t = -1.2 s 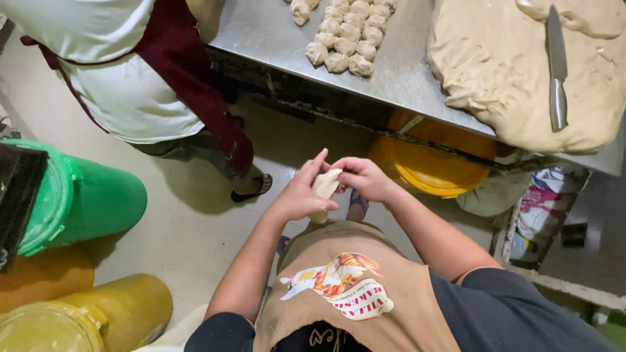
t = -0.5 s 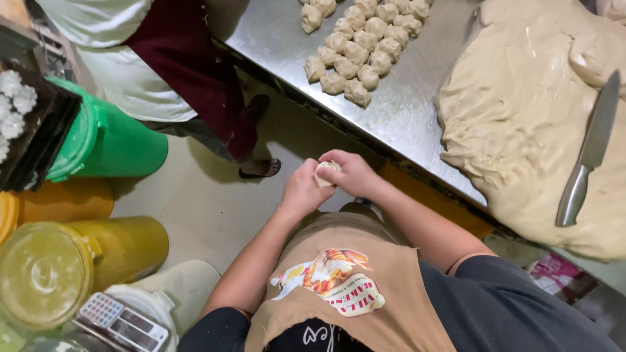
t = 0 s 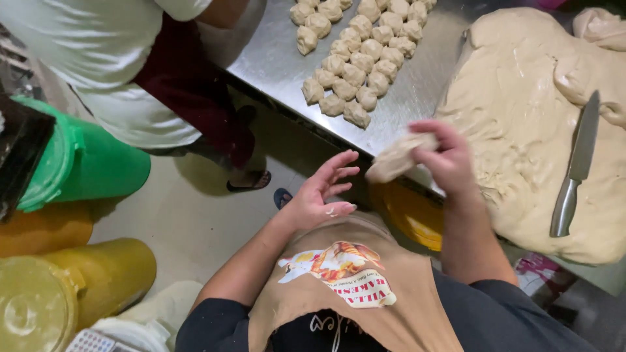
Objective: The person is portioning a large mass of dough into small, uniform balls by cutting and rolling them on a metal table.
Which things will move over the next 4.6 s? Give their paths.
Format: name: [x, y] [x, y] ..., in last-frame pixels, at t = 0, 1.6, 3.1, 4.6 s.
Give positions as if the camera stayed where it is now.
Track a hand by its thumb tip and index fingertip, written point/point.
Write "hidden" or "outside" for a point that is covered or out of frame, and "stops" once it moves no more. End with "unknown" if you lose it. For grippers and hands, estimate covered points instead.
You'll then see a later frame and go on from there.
fist-sized lump of dough: [399, 158] hidden hidden [413, 107]
left hand: [354, 211]/[350, 154] [272, 146]/[270, 146] [291, 130]/[285, 130] outside

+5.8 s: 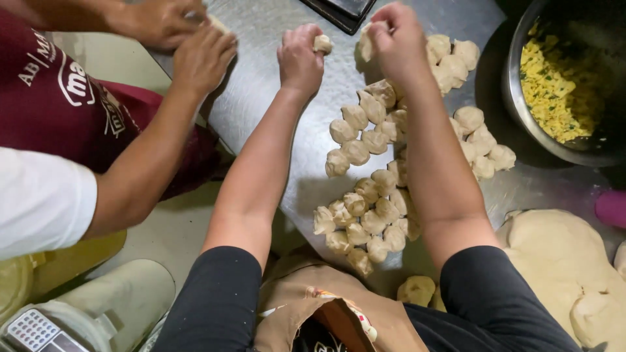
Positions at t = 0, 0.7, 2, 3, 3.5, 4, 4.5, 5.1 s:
small dough ball: [322, 44] [296, 70] [296, 70] hidden hidden hidden hidden hidden
small dough ball: hidden hidden hidden hidden hidden hidden [447, 152] [422, 41]
left hand: [319, 48]/[321, 39] [335, 109]/[315, 75] [283, 137]/[269, 104] [355, 170]/[338, 134] [327, 85]/[329, 72] [395, 115]/[394, 77] [366, 109]/[366, 105] [376, 81]/[365, 49]
right hand: [377, 23]/[372, 24] [376, 95]/[359, 89] [300, 100]/[297, 94] [376, 165]/[364, 129] [363, 79]/[353, 68] [423, 109]/[430, 100] [446, 164]/[450, 161] [427, 45]/[426, 34]

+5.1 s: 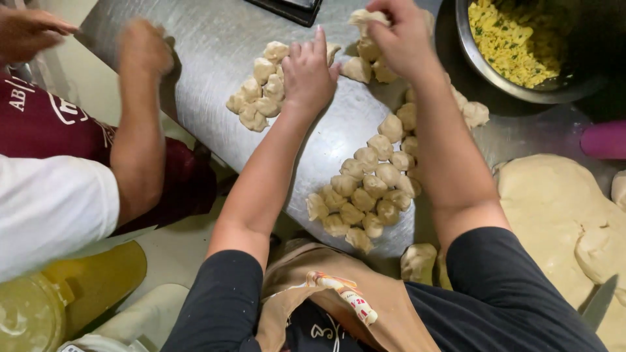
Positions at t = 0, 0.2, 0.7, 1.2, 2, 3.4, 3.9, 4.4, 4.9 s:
small dough ball: [368, 20] [339, 6] [347, 14] [347, 14] [347, 14] [347, 14] [347, 14] [347, 14] hidden
left hand: [338, 67]/[321, 39] [334, 73]/[327, 34] [318, 63]/[325, 25] [385, 55]/[362, 46] [310, 15]/[295, 16] [353, 77]/[358, 68] [316, 128]/[306, 89] [300, 12]/[306, 9] [369, 69]/[360, 62]
right hand: [372, 23]/[368, 12] [342, 8]/[342, 2] [364, 8]/outside [413, 35]/[435, 14] outside outside [311, 110]/[296, 102] unknown

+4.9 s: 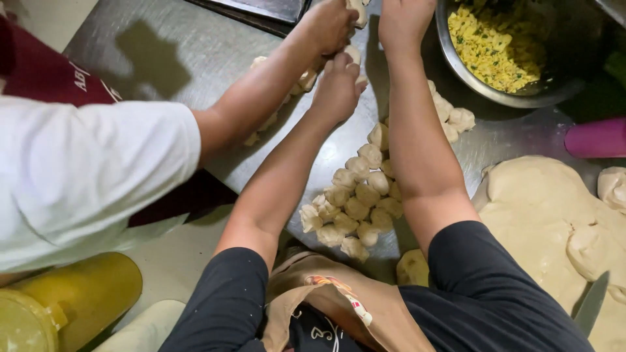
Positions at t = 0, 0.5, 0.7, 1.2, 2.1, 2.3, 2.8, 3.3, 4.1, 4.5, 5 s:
fist-sized lump of dough: [413, 267] [413, 267] [413, 267] [413, 267] [413, 267] [413, 267] [413, 267] [413, 267] [370, 346] [313, 323] [282, 297]
left hand: [361, 83]/[353, 76] [269, 157]/[279, 167] [308, 177]/[276, 142] [279, 138]/[277, 138] [260, 207]/[252, 190] [235, 266]/[230, 255] [242, 312]/[246, 295] [299, 345]/[308, 334] outside/[383, 337] [330, 324]/[329, 312] [273, 318]/[271, 319]
right hand: outside [324, 23]/[334, 17] [288, 173]/[282, 157] [336, 69]/[346, 37] outside [343, 112]/[347, 100] outside outside outside outside [258, 333]/[264, 317]

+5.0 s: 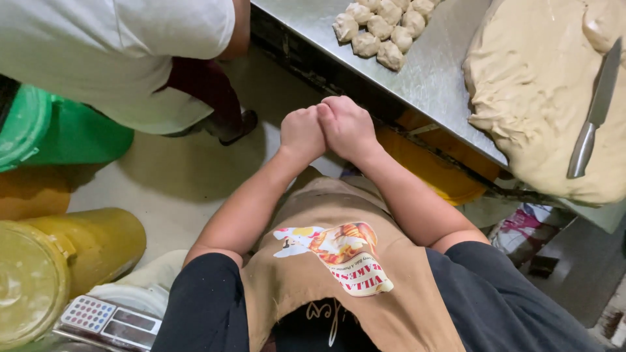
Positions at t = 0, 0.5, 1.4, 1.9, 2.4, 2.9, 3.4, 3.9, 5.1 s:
fist-sized lump of dough: [332, 97] [299, 80] hidden hidden [336, 65] [316, 56] [298, 47] [319, 45] hidden
left hand: [325, 116]/[322, 125] [303, 83]/[292, 87] [342, 82]/[336, 92] [350, 35]/[311, 7] [353, 63]/[308, 9] [345, 74]/[335, 76] [313, 36]/[293, 43] [338, 54]/outside [347, 2]/[341, 4]
right hand: [320, 107]/[320, 106] [312, 85]/[316, 89] [322, 68]/[337, 78] outside [340, 49]/[337, 53] [326, 52]/[338, 58] [348, 19]/[350, 8] [328, 41]/[327, 43] outside

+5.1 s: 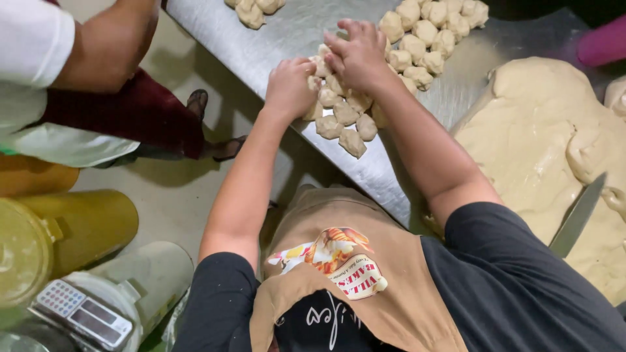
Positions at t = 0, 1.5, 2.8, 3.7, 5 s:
steel kitchen knife: [577, 218] [462, 202] [571, 254] stops
long strip of dough: hidden [446, 214] [467, 267] [458, 208] [368, 182]
left hand: [318, 81]/[314, 79] [430, 208]/[428, 203] [404, 199]/[372, 175] [464, 228]/[486, 154] [368, 159]/[354, 125]
right hand: [325, 55]/[324, 37] [488, 259]/[486, 253] [584, 339]/[617, 335] [472, 209]/[478, 203] [342, 50]/[345, 41]

